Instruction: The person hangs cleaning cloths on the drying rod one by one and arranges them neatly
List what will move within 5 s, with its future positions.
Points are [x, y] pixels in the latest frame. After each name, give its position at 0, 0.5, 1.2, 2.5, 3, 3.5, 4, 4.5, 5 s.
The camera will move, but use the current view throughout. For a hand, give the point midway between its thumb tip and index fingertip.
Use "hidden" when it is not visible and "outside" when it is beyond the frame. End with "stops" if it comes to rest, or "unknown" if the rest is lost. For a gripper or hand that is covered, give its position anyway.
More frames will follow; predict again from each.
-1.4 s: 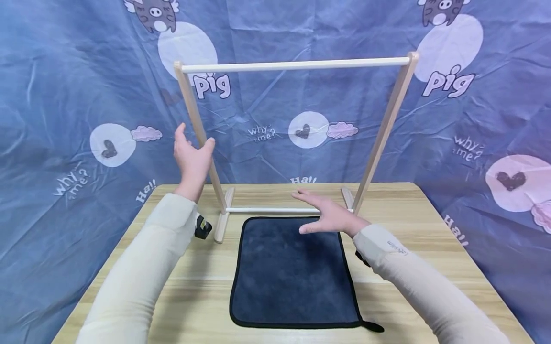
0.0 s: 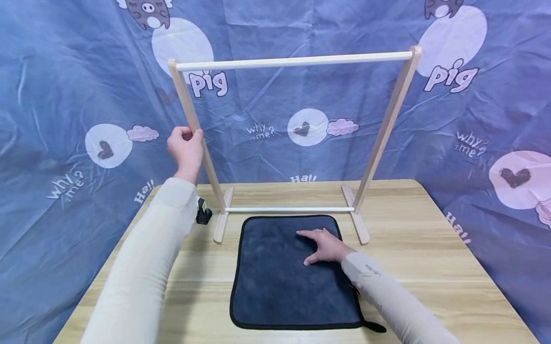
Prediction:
dark gray cleaning cloth: [294, 270] [294, 270] [293, 269] [289, 266] [289, 265] [289, 260] [291, 256] [291, 249] [293, 237]
right hand: [306, 250] [306, 253] [305, 255] [304, 246] [302, 239] [301, 233] [301, 226] [299, 219] [298, 210]

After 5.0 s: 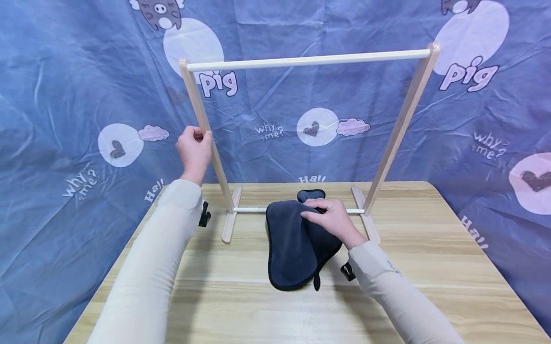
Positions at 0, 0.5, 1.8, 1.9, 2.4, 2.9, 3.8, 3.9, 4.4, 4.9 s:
dark gray cleaning cloth: [301, 239] [304, 227] [305, 200] [306, 198] [307, 191] [310, 183] [310, 172] [310, 170] [310, 163] [311, 154]
right hand: [307, 211] [309, 200] [310, 173] [311, 170] [314, 160] [317, 151] [319, 135] [319, 134] [319, 124] [321, 112]

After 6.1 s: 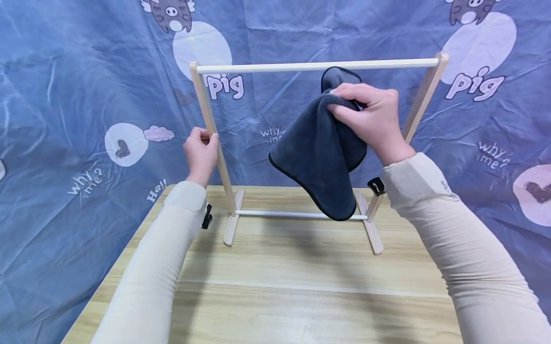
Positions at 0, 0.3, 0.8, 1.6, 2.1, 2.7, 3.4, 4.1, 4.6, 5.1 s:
dark gray cleaning cloth: [321, 143] [322, 138] [323, 131] [329, 122] [331, 119] [333, 115] [335, 107] [337, 102] stops
right hand: [336, 98] [338, 90] [337, 83] [347, 71] [347, 67] [346, 61] [351, 53] stops

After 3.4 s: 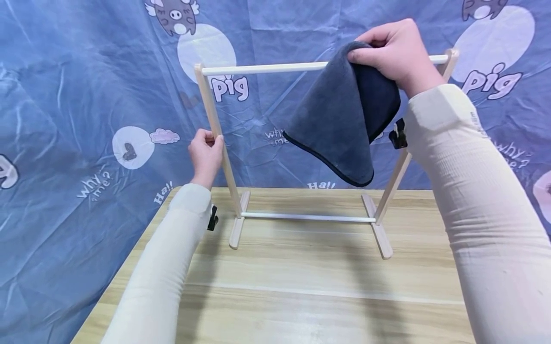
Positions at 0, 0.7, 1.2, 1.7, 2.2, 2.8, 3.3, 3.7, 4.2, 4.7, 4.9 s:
left hand: [221, 135] [221, 135] [221, 135] [219, 133] [252, 116] [290, 125] [303, 127] [305, 127] [299, 121] [292, 106] [290, 97]

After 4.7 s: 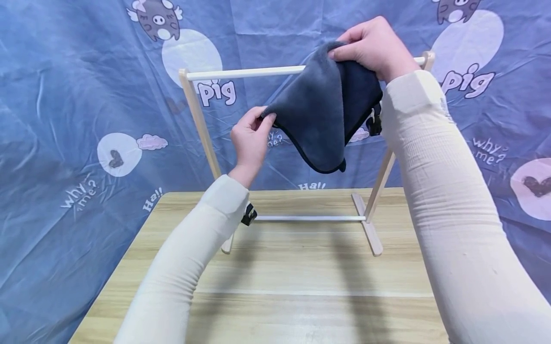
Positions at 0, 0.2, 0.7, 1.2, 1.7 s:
dark gray cleaning cloth: [324, 104] [323, 102] [317, 101] [314, 99] [311, 95]
left hand: [278, 109] [275, 100] [269, 78] [263, 60] [254, 47]

